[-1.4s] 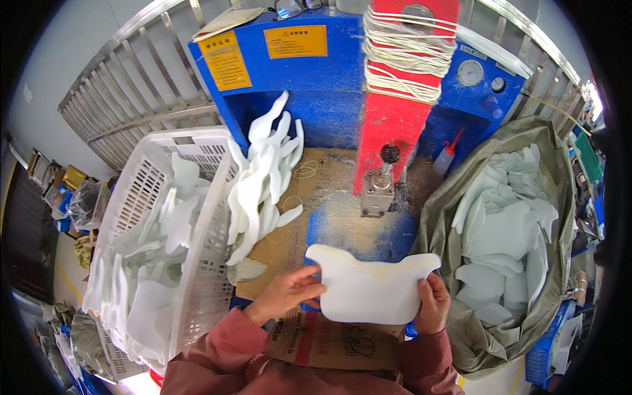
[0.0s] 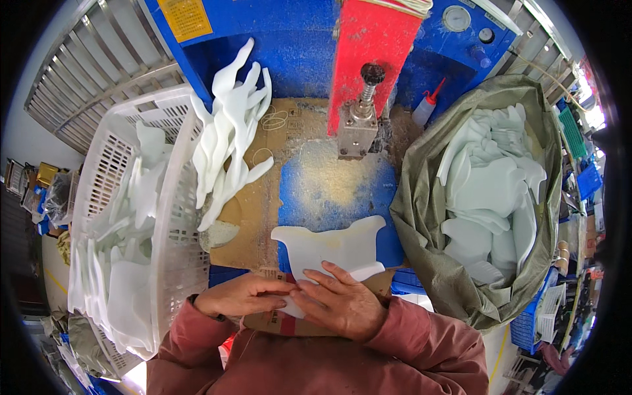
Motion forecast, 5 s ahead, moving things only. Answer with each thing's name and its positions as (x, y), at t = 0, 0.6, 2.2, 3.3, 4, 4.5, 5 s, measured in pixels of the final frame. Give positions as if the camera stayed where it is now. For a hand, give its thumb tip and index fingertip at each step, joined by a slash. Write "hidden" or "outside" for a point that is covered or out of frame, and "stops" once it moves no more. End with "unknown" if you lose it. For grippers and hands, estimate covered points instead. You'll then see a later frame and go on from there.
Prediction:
wide white foam sheet with two ears: (329, 251) (323, 237) (323, 237) (323, 237) (334, 239) (334, 239) (351, 233)
narrow wavy white foam strip: (331, 282) (322, 265) (322, 246) (324, 246) (333, 244) (331, 244) (330, 237)
left hand: (281, 305)/(296, 292) (270, 262)/(278, 247) (275, 239)/(272, 235) (311, 248)/(311, 237) (312, 247)/(310, 239) (311, 247)/(310, 238) (344, 252)/(347, 238)
right hand: (312, 313)/(293, 290) (336, 288)/(328, 258) (330, 265)/(324, 241) (340, 262)/(336, 243) (364, 231)/(362, 223) (362, 230)/(362, 219) (376, 229)/(380, 220)

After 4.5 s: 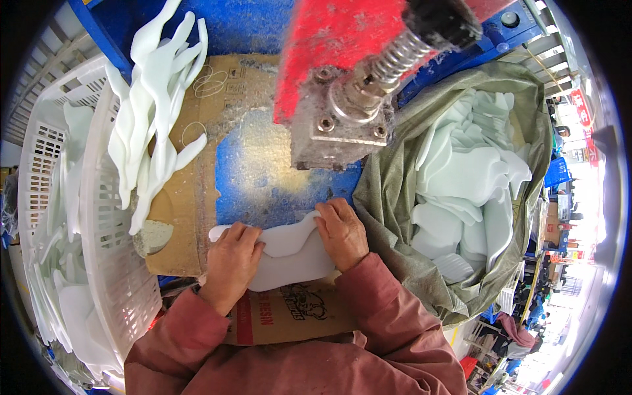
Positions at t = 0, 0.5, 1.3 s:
wide white foam sheet with two ears: (288, 263) (310, 253) (312, 247)
left hand: (260, 245)/(258, 234) (299, 249)/(302, 232) (299, 250)/(302, 232)
right hand: (319, 220)/(320, 207) (336, 219)/(341, 210) (339, 213)/(341, 209)

